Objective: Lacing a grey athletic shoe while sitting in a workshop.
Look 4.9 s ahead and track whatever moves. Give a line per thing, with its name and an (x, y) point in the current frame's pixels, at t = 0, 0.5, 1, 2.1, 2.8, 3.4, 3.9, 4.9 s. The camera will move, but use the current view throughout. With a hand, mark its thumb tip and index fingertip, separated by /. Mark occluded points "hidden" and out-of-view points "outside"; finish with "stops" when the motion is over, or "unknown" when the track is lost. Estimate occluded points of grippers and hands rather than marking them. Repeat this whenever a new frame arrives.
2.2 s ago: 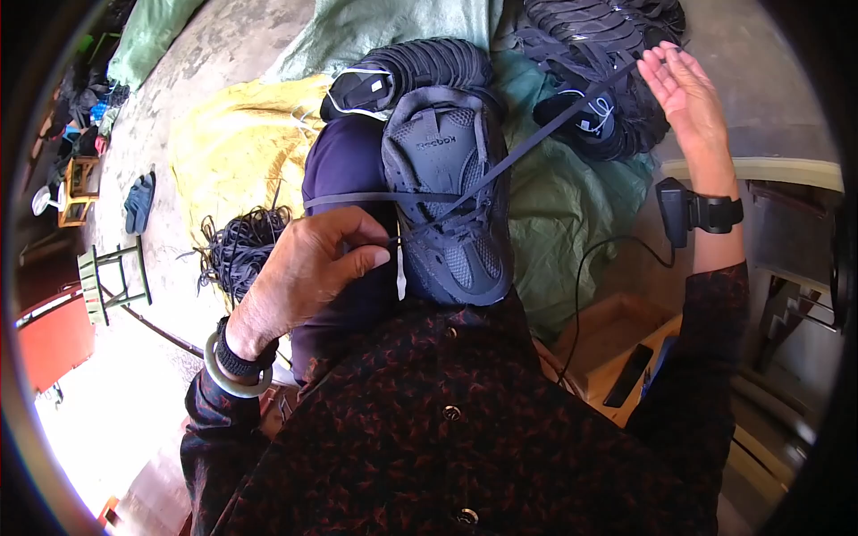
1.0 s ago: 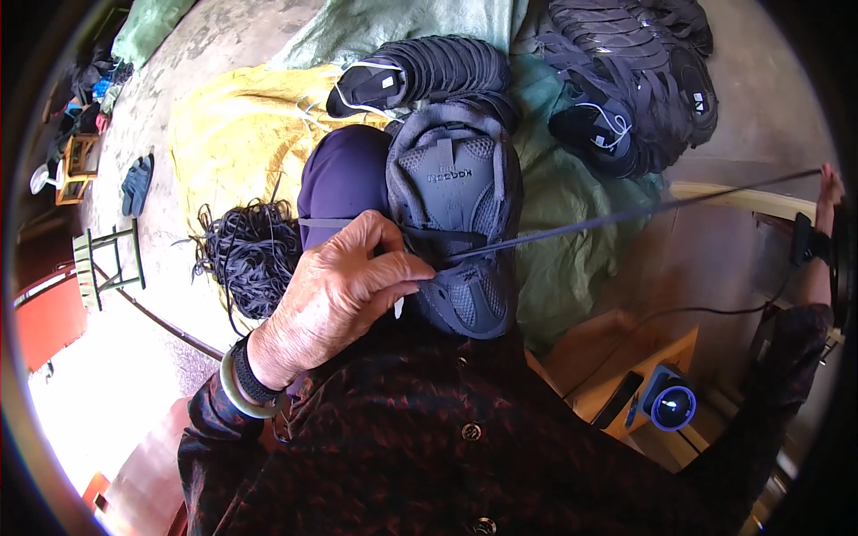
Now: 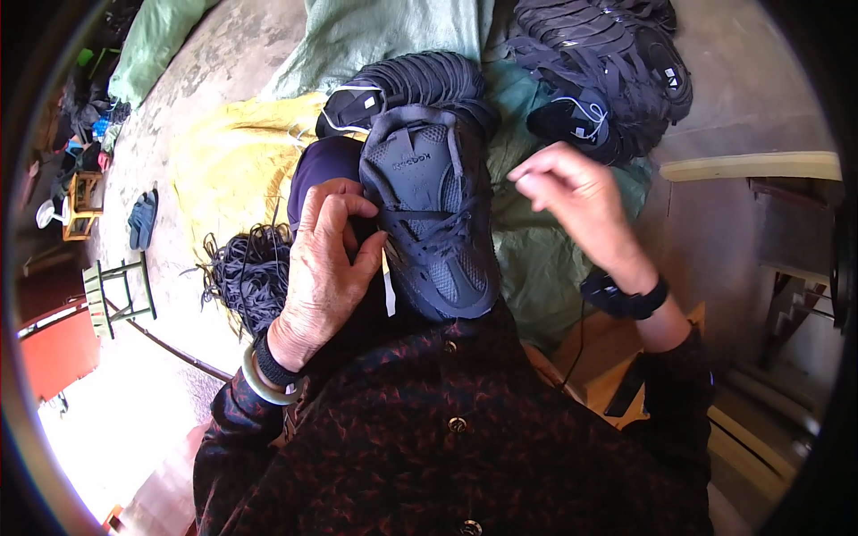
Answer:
grey athletic shoe upper: (430, 214) (427, 212) (429, 211) (432, 210) (432, 210) (446, 217) (447, 222) (433, 213)
flat grey shoelace: (437, 222) (430, 219) (435, 227) (428, 216) (426, 223) (451, 227) (449, 230) (421, 214)
left hand: (373, 239)/(365, 216) (410, 254)/(401, 240) (413, 248)/(403, 240) (367, 228)/(366, 207) (320, 225)/(321, 216) (448, 193)/(456, 191) (445, 202)/(450, 192) (165, 253)/(165, 250)
right hand: (526, 177)/(518, 173) (467, 218)/(463, 208) (471, 228)/(464, 222) (488, 194)/(484, 192) (489, 209)/(498, 211) (486, 213)/(495, 211) (468, 212)/(485, 209) (501, 197)/(502, 200)

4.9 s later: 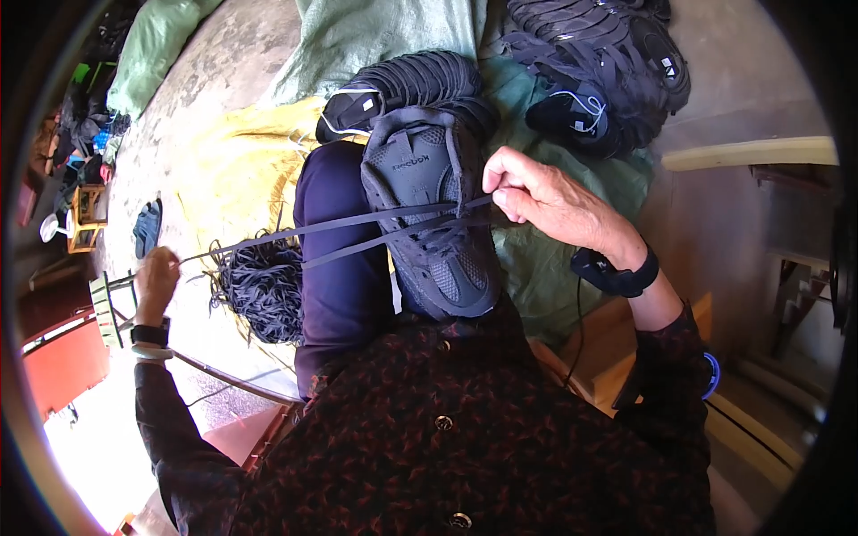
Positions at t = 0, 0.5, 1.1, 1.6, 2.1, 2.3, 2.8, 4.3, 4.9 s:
flat grey shoelace: (422, 214) (421, 219) (432, 221) (429, 218) (413, 218) (408, 221) (407, 211) (424, 222) (361, 265)
left hand: (172, 261)/(172, 259) (349, 205)/(347, 191) (382, 216)/(372, 211) (321, 233)/(321, 236) (222, 253)/(219, 256) (194, 252)/(189, 258) (202, 223)/(203, 214) (376, 240)/(372, 227) (328, 293)/(324, 292)
right hand: (498, 196)/(500, 199) (509, 237)/(512, 228) (534, 188)/(528, 198) (494, 200)/(503, 192) (466, 219)/(464, 201) (462, 223)/(459, 206) (465, 214)/(466, 200) (457, 203)/(462, 192) (371, 219)/(353, 213)

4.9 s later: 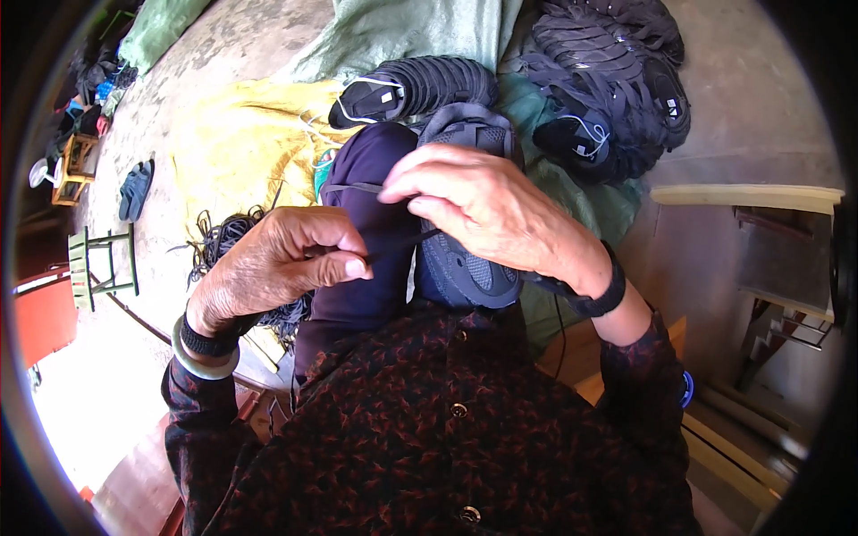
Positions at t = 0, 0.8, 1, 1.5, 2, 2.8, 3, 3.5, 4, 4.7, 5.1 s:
grey athletic shoe upper: (468, 248) (468, 248) (468, 248) (468, 248) (464, 206) stops
flat grey shoelace: (402, 241) (415, 217) (424, 209) (442, 223) (450, 209) (446, 218) (448, 218) (451, 217) (449, 220) (469, 206) (473, 204)
left hand: (366, 264)/(356, 265) (319, 284)/(313, 278) (284, 285)/(282, 276) (337, 252)/(348, 223) (432, 223)/(439, 216) (433, 229)/(430, 228) (432, 226)/(427, 228) (446, 224)/(429, 229) (435, 224)/(423, 219) (431, 246)/(425, 229) (410, 252)/(415, 239)
right hand: (422, 197)/(404, 188) (490, 187)/(492, 184) (532, 182)/(532, 178) (509, 207)/(505, 202) (479, 216)/(481, 210) (476, 221)/(481, 218) (474, 220)/(475, 215) (471, 217)/(471, 212) (479, 208)/(479, 203) (615, 117)/(598, 108) (595, 115)/(581, 94)

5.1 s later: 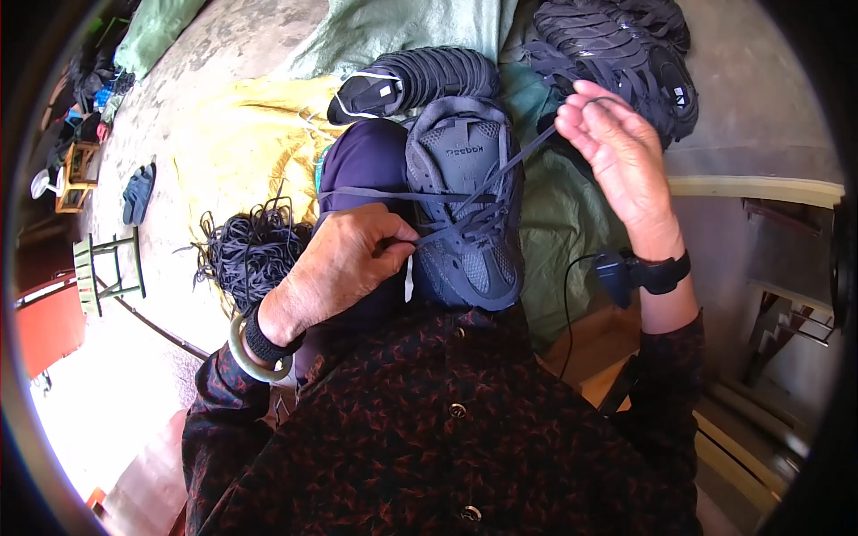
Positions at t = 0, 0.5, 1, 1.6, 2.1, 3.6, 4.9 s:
flat grey shoelace: (469, 204) (479, 212) (481, 216) (460, 202) (459, 204) (485, 216) (477, 218)
left hand: (406, 254)/(411, 241) (418, 254)/(427, 219) (408, 222)/(421, 184) (353, 232)/(349, 237) (326, 205)/(331, 195) (471, 199)/(476, 180) (474, 195)/(476, 184)
right hand: (596, 107)/(581, 84) (763, 105)/(762, 105) (806, 135)/(807, 130) (547, 156)/(539, 153) (519, 196)/(525, 196) (519, 201)/(529, 204) (505, 180)/(513, 164)

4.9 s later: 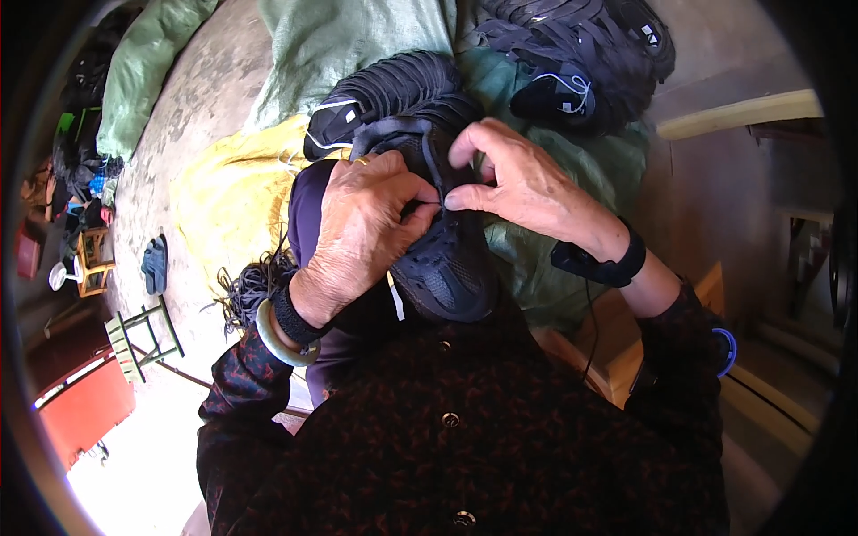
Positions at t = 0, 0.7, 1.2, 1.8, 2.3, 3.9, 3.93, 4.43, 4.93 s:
flat grey shoelace: (436, 233) (408, 231) (413, 227) (424, 229) (423, 229) (409, 221) (409, 222) (410, 210) (410, 220)
left hand: (427, 212)/(423, 201) (356, 225)/(354, 213) (379, 208)/(375, 198) (396, 219)/(384, 202) (399, 220)/(385, 201) (358, 219)/(356, 209) (347, 220)/(344, 212) (209, 267)/(207, 266) (339, 230)/(334, 210)
right hand: (458, 186)/(463, 166) (416, 183)/(406, 183) (428, 206)/(426, 196) (449, 197)/(449, 189) (443, 198)/(444, 189) (433, 182)/(428, 172) (437, 179)/(430, 170) (462, 187)/(456, 179) (484, 215)/(479, 202)

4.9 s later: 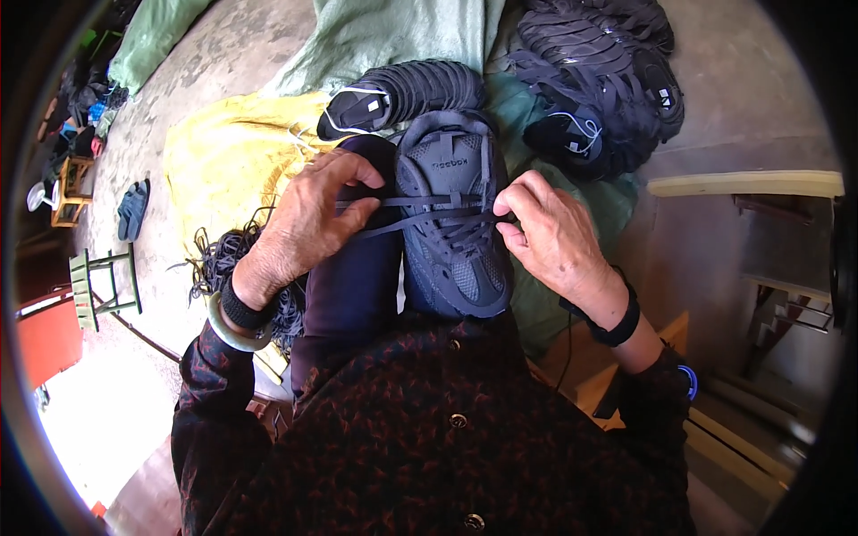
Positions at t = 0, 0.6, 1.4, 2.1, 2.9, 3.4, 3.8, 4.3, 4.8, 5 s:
flat grey shoelace: (442, 212) (452, 214) (444, 212) (430, 212) (448, 218) (390, 230) (395, 261) (398, 220) (406, 230) (418, 224)
left hand: (368, 206)/(369, 185) (397, 210)/(392, 198) (326, 215)/(331, 215) (234, 201)/(237, 200) (401, 224)/(396, 213) (343, 252)/(336, 259) (371, 287)/(356, 281) (320, 292)/(316, 285) (284, 293)/(280, 292) (353, 254)/(361, 226)
right hand: (508, 222)/(510, 209) (519, 214)/(515, 194) (539, 182)/(514, 171) (489, 210)/(480, 193) (491, 207)/(478, 199) (438, 191)/(429, 182) (374, 231)/(332, 219) (476, 180)/(479, 180) (499, 201)/(496, 198) (467, 217)/(465, 209)

